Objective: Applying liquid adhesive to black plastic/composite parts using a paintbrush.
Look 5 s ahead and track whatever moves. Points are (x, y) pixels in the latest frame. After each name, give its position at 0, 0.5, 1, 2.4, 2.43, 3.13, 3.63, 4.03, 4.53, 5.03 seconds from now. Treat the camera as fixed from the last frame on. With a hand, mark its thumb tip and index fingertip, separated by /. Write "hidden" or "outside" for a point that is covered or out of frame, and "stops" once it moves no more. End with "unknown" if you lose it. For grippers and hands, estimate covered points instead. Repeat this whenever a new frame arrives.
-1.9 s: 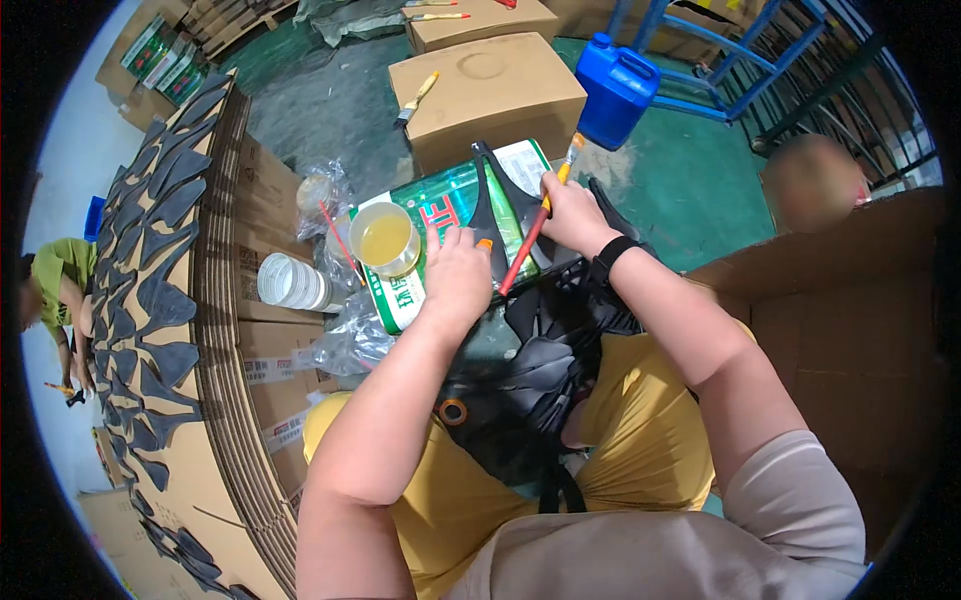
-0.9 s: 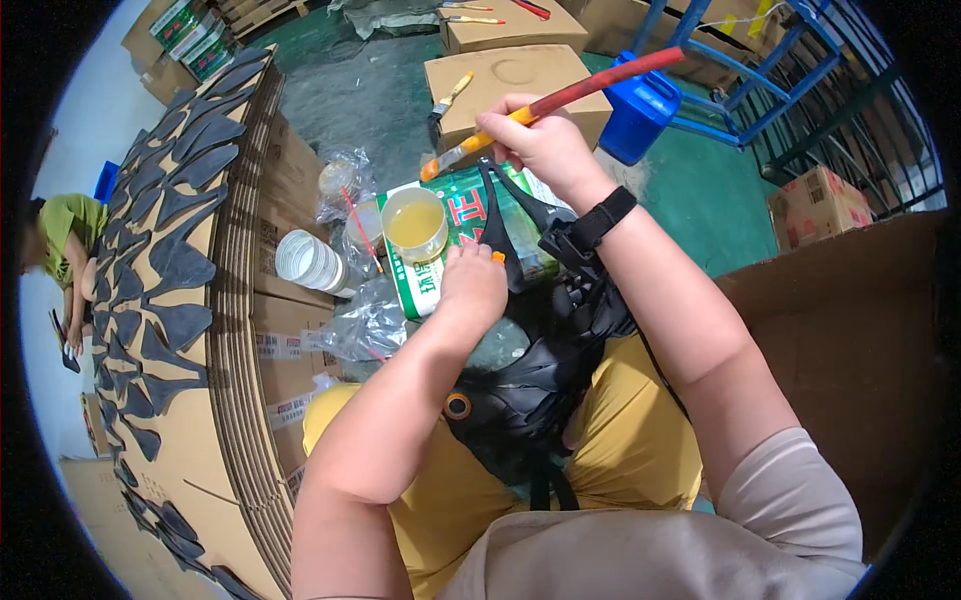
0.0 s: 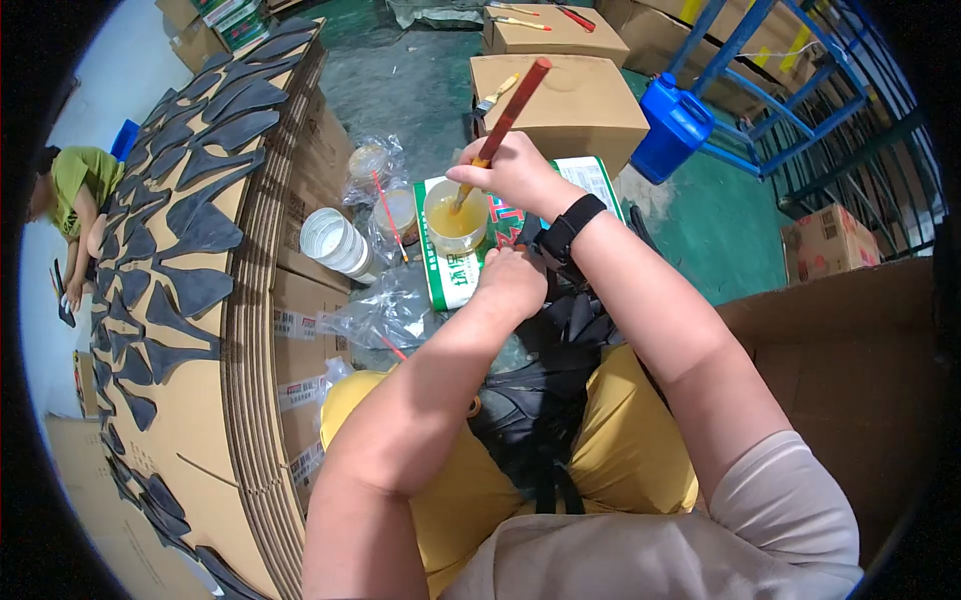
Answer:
red-handled paintbrush: (494, 139) (540, 170) (552, 181) (664, 233) (662, 235) (679, 272) (688, 239) (685, 232) (689, 245) (684, 230)
black forked saddle-shaped part: (532, 237) (540, 250) (540, 250) (567, 236) (565, 236) (562, 233) stops
left hand: (532, 275)/(529, 270) (531, 389)/(525, 387) (540, 411)/(543, 398) (519, 307)/(523, 282) (519, 306)/(523, 280) (518, 295)/(525, 271) (519, 296)/(525, 271) (518, 299)/(524, 270) (521, 297)/(523, 273) (500, 274)/(511, 247)
right hand: (453, 177)/(462, 170) (479, 195)/(480, 188) (532, 171)/(520, 180) (630, 227)/(625, 231) (631, 230)/(627, 235) (644, 275)/(644, 278) (645, 240)/(641, 245) (648, 232)/(647, 235) (650, 246)/(650, 255) (644, 240)/(643, 250)

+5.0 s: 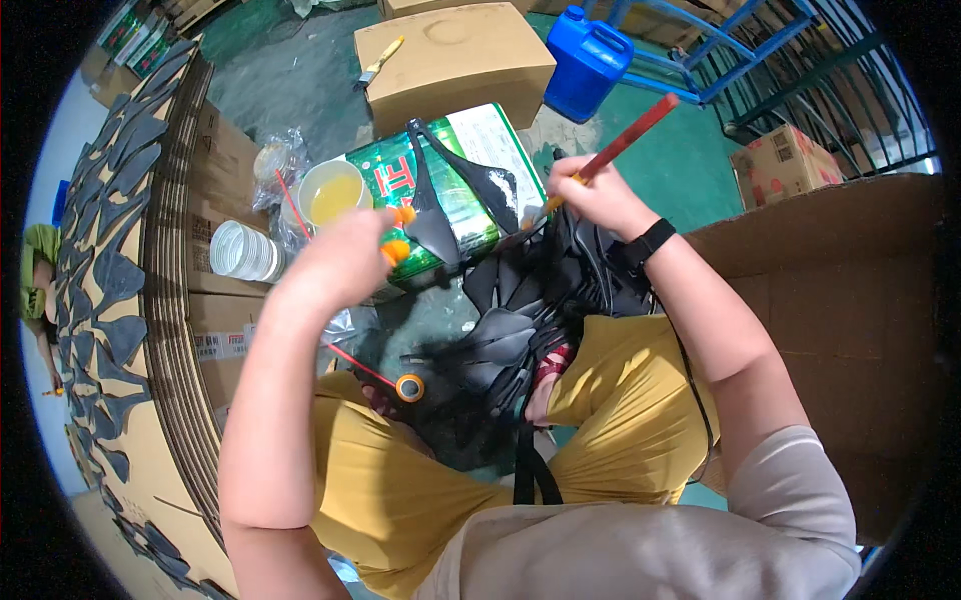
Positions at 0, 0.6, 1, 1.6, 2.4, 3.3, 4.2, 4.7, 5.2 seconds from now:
red-handled paintbrush: (598, 163) (543, 250) (543, 238) (531, 216) (499, 251) (544, 242) (645, 58) (641, 8) outside
black forked saddle-shaped part: (458, 192) (458, 192) (458, 192) (458, 192) (458, 192) (458, 192) (474, 191) (473, 183) (101, 241)
left hand: (384, 254)/(394, 221) (306, 247)/(302, 194) (306, 261)/(301, 204) (304, 277)/(299, 223) (303, 281)/(297, 224) (309, 239)/(307, 205) (436, 121)/(424, 110) (468, 101)/(442, 85) unknown
right hand: (549, 183)/(553, 195) (488, 263)/(497, 262) (488, 249)/(499, 252) (478, 230)/(475, 230) (459, 261)/(447, 253) (508, 262)/(495, 258) (691, 72)/(674, 67) unknown

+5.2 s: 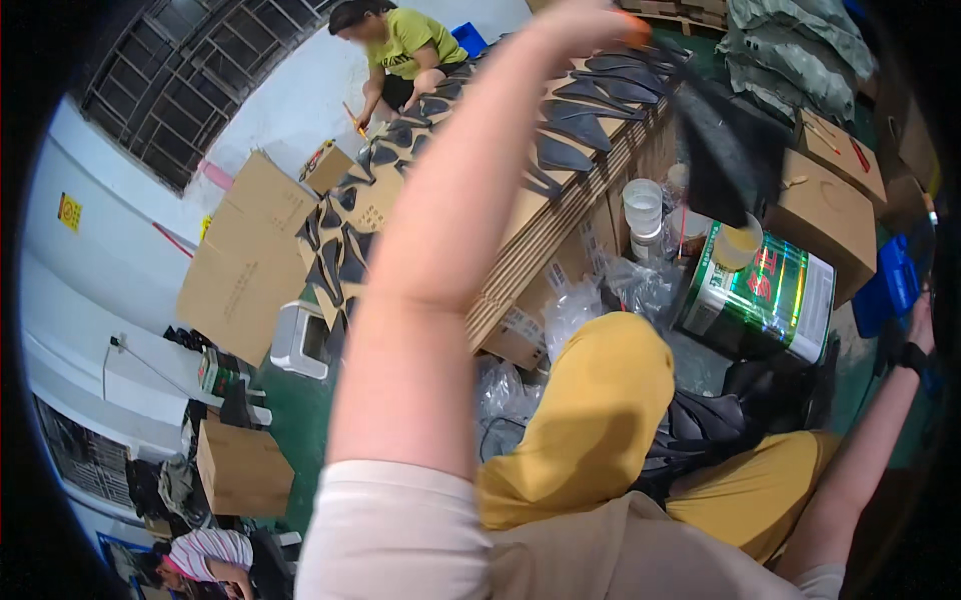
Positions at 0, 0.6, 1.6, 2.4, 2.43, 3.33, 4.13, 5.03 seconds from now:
red-handled paintbrush: (931, 225) (923, 230) (888, 203) (875, 197) (875, 198) (875, 203) (862, 193) (426, 264)
black forked saddle-shaped part: (724, 138) (377, 292) (412, 330) stops
left hand: (640, 38)/(632, 43) (310, 221)/(318, 225) (368, 262)/(370, 267) (364, 289)/(363, 276) (364, 289)/(362, 276) (356, 294)/(363, 281) (355, 292)/(364, 281) (362, 293)/(368, 285)

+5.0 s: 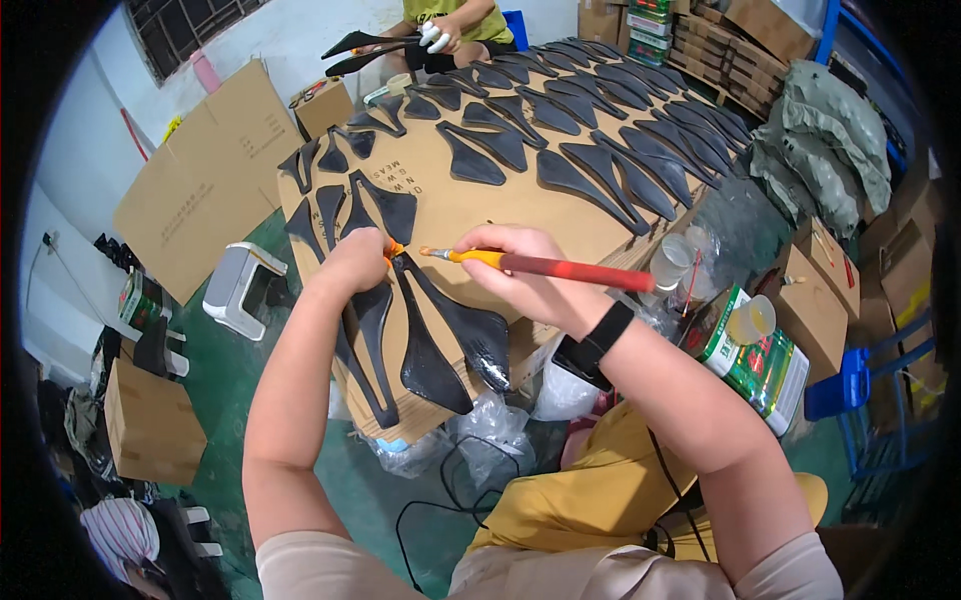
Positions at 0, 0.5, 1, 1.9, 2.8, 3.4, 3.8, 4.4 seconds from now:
red-handled paintbrush: (526, 264) (461, 279) (457, 249) (461, 252) (470, 250) (471, 243) (478, 245) (478, 259)
left hand: (377, 262)/(384, 253) (383, 259)/(393, 255) (372, 245)/(385, 234) (379, 250)/(357, 209) (371, 242)/(354, 205) (372, 244)/(365, 217) (365, 242)/(366, 230) (362, 247)/(367, 235)
right hand: (472, 264)/(467, 255) (429, 280)/(418, 269) (422, 268)/(419, 263) (421, 264)/(418, 255) (431, 260)/(425, 252) (429, 254)/(425, 249) (434, 251)/(430, 247) (437, 265)/(426, 258)

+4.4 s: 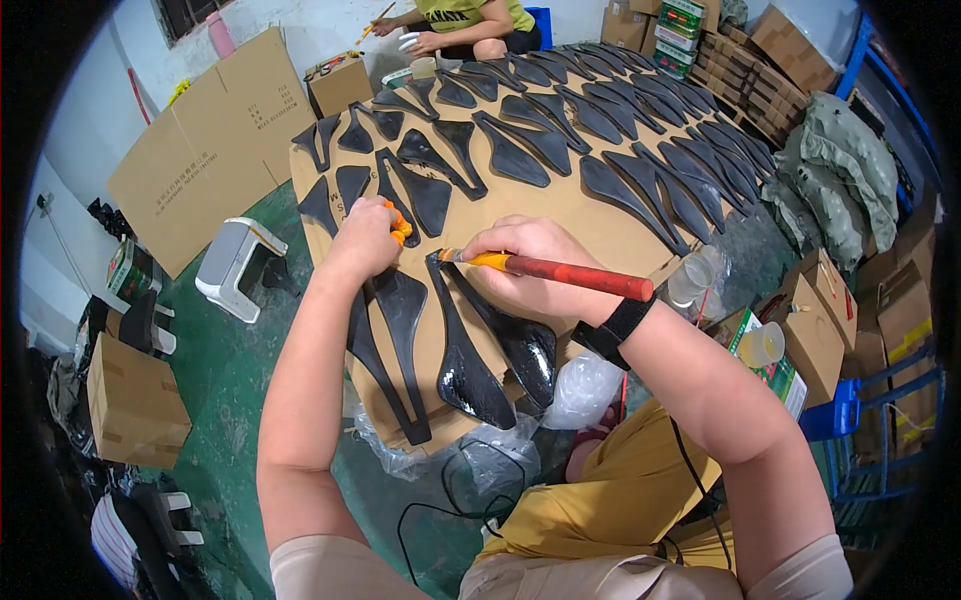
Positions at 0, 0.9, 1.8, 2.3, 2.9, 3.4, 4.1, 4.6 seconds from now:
red-handled paintbrush: (533, 268) (539, 265) (522, 218) (507, 196) (454, 183) (440, 197) (441, 213) (450, 204)
left hand: (387, 238)/(394, 225) (381, 231)/(386, 213) (380, 231)/(395, 216) (380, 232)/(397, 220) (378, 240)/(395, 227) (378, 243)/(392, 226) (371, 239)/(379, 218) (368, 227)/(381, 198)
right hand: (488, 270)/(474, 261) (490, 263)/(476, 258) (477, 221)/(464, 211) (469, 197)/(455, 190) (434, 188)/(414, 190) (433, 194)/(417, 197) (449, 218)/(433, 229) (458, 218)/(434, 226)

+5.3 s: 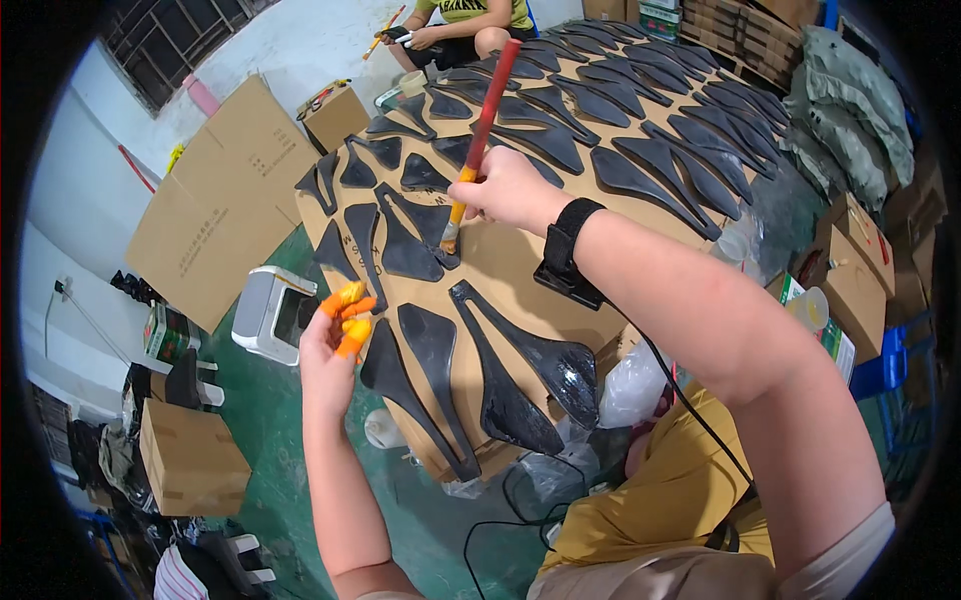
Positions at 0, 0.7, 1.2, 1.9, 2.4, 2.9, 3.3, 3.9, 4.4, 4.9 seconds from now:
red-handled paintbrush: (476, 153) (466, 139) (455, 157) (432, 184) (423, 191) (407, 160) (409, 142) (376, 172) (357, 204) (664, 197)
left hand: (362, 324)/(355, 288) (355, 446)/(346, 428) (366, 453)/(357, 437) (370, 454)/(360, 438) (358, 456)/(345, 437) (359, 460)/(335, 435) (369, 460)/(347, 438) (366, 462)/(351, 438) (368, 460)/(351, 437) (374, 466)/(352, 443)
right hand: (451, 193)/(460, 197) (437, 159)/(445, 174) (424, 191)/(441, 189) (417, 223)/(431, 213) (412, 228)/(422, 216) (390, 192)/(414, 176) (398, 168)/(422, 177) (382, 208)/(401, 186) (394, 239)/(396, 217) (598, 218)/(596, 219)

